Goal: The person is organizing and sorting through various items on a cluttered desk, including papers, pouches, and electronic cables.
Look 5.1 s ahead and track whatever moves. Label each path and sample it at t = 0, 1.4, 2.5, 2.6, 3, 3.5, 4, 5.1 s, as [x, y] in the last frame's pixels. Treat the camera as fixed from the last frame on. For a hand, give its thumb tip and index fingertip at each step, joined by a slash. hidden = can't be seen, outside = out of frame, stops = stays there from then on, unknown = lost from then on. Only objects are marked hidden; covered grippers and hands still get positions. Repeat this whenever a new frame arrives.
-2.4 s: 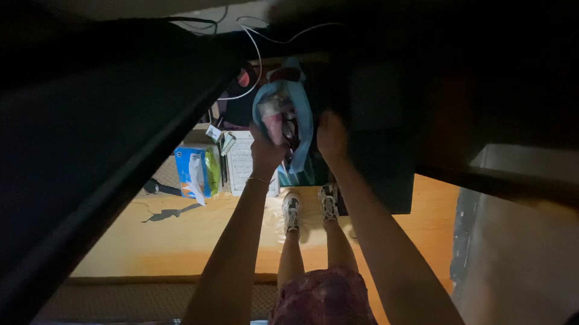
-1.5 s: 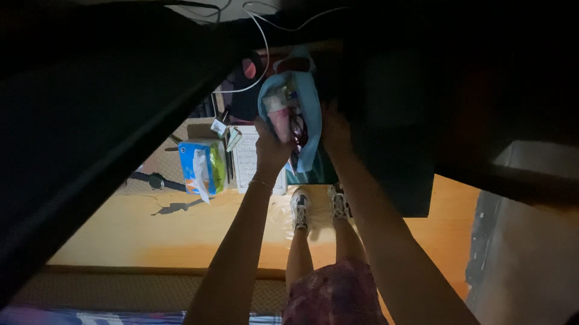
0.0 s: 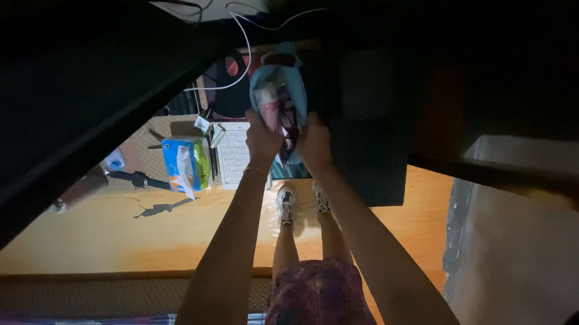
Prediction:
light blue zip pouch: [280, 107] [300, 92] [300, 82] [299, 83] [299, 86] [300, 90] [301, 89] [302, 95]
left hand: [281, 122]/[257, 111] [297, 117]/[269, 95] [270, 100]/[264, 104] [279, 105]/[275, 107] [283, 105]/[276, 111] [296, 132]/[284, 116] [302, 136]/[291, 110] [293, 148]/[289, 118]
right hand: [303, 128]/[307, 119] [316, 123]/[323, 116] [296, 127]/[302, 99] [284, 135]/[297, 105] [296, 116]/[299, 95] [290, 104]/[295, 90] [297, 114]/[298, 115] [312, 145]/[310, 149]

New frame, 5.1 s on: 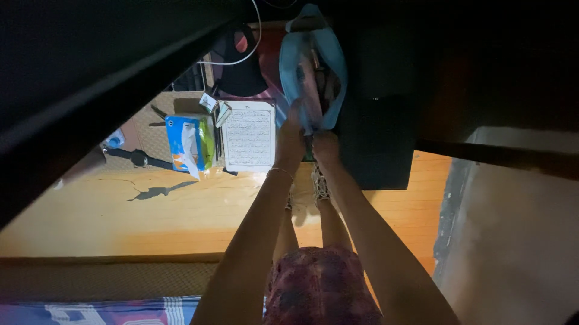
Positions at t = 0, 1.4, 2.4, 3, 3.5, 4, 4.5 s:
left hand: [302, 130]/[300, 99] [300, 134]/[292, 120] [292, 143]/[293, 133] [298, 137]/[294, 129] [233, 118]/[213, 101] [226, 131]/[202, 105] [227, 144]/[195, 120]
right hand: [317, 130]/[316, 134] [297, 133]/[303, 133] [301, 137]/[300, 132] [295, 133]/[293, 130] [241, 124]/[230, 103] [238, 131]/[224, 116] [252, 139]/[230, 126]

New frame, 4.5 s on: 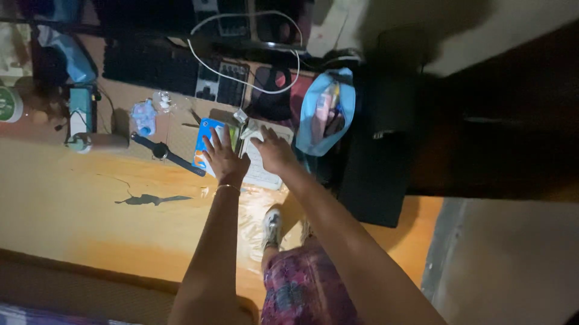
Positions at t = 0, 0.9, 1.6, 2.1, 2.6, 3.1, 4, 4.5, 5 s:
small white packet: [241, 116] [236, 118] [243, 112] [276, 120] hidden hidden hidden hidden hidden
left hand: [244, 153]/[225, 126] [241, 154]/[230, 124] [245, 147]/[236, 119] [276, 141]/[265, 115] [311, 145]/[314, 130] [305, 132]/[297, 126] [300, 154]/[299, 144] [315, 160]/[309, 147] [307, 145]/[304, 148]
right hand: [268, 154]/[252, 138] [261, 142]/[245, 120] [250, 117]/[246, 110] [281, 127]/[284, 108] [328, 114]/[341, 111] [317, 128]/[317, 116] [314, 153]/[313, 143] [310, 157]/[312, 153] [308, 137]/[308, 131]

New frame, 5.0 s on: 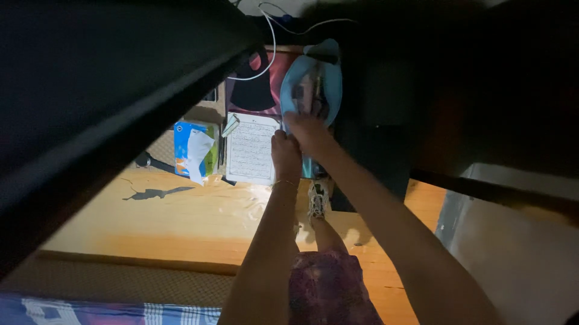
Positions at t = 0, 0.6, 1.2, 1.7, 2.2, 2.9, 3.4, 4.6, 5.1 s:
light blue zip pouch: [310, 93] [305, 102] [310, 116] stops
white book with Arabic script: [252, 149] [252, 149] [252, 149] [252, 149] [252, 149] [254, 147] [253, 158] outside outside
left hand: [293, 135]/[290, 139] [297, 149]/[295, 146] [251, 172]/[236, 158] [230, 205]/[213, 189] [247, 189]/[232, 170] [252, 157]/[227, 147] [243, 153]/[239, 153] [5, 225]/[7, 225] outside
right hand: [292, 129]/[290, 123] [324, 36]/[322, 49] [269, 169]/[265, 144] [263, 204]/[259, 183] [265, 192]/[268, 166] [271, 154]/[285, 140] [275, 157]/[280, 153] [37, 217]/[26, 204] outside

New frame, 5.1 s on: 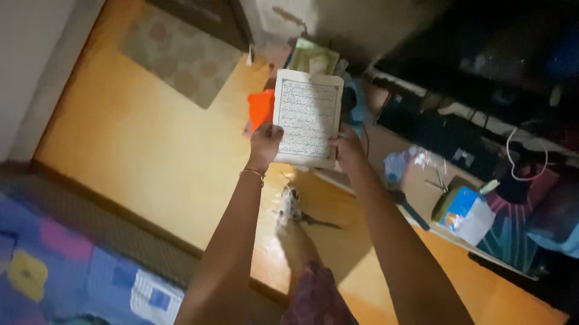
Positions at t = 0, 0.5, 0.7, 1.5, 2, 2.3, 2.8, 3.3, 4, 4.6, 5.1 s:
white book with Arabic script: [307, 117] [310, 73] [324, 77] [340, 88] [353, 98] [340, 91] [309, 76] [314, 80] [308, 69] [277, 48] [270, 55]
stack of yellowish-green booklets: [314, 59] [314, 59] [314, 59] [307, 71] [313, 68] [305, 65] hidden hidden [295, 101] [270, 81] [260, 86]
left hand: [280, 133]/[277, 134] [287, 88]/[281, 81] [299, 89]/[295, 91] [303, 90]/[294, 79] [318, 91]/[310, 70] [302, 82]/[291, 56] [294, 70]/[287, 63] [305, 85]/[293, 68] [304, 67]/[294, 64] [270, 39]/[263, 47] [264, 50]/[257, 55]
right hand: [330, 140]/[334, 123] [334, 96]/[335, 90] [343, 99]/[343, 96] [353, 112]/[359, 103] [364, 121]/[369, 113] [353, 112]/[356, 106] [320, 103]/[327, 94] [316, 99]/[324, 92] [323, 81]/[329, 86] [320, 87]/[319, 98] [301, 94]/[320, 100]

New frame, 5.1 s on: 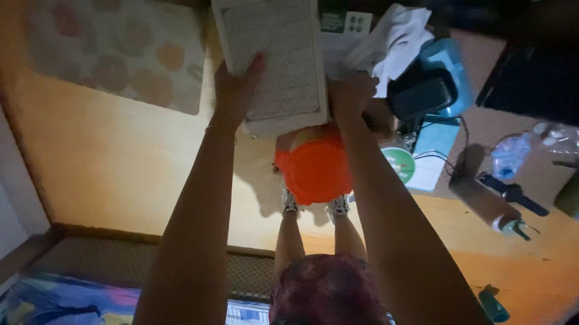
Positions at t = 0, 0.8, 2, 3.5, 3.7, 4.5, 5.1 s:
white book with Arabic script: [273, 59] [249, 60] [295, 60] [298, 48] stops
stack of yellowish-green booklets: [280, 132] [266, 120] [320, 116] hidden [329, 120] stops
green and white booklet with black book: [344, 45] [335, 56] [335, 54] [328, 48] stops
white cloth: [394, 43] [394, 43] [394, 43] [285, 97] [291, 105] [333, 110] [345, 107]
black hard case: [423, 92] [423, 92] [423, 92] [423, 92] [423, 92] [414, 87] [391, 100]
left hand: [262, 58]/[247, 54] [240, 59]/[219, 56] [297, 42]/[300, 46] [284, 59]/[290, 60] [287, 84]/[280, 73] [329, 86]/[325, 77] [348, 76]/[343, 66]
right hand: [330, 79]/[362, 77] [324, 74]/[351, 68] [349, 67]/[355, 49] [291, 96]/[294, 71] [359, 101]/[370, 82] [415, 110]/[396, 84] [399, 98]/[424, 77]

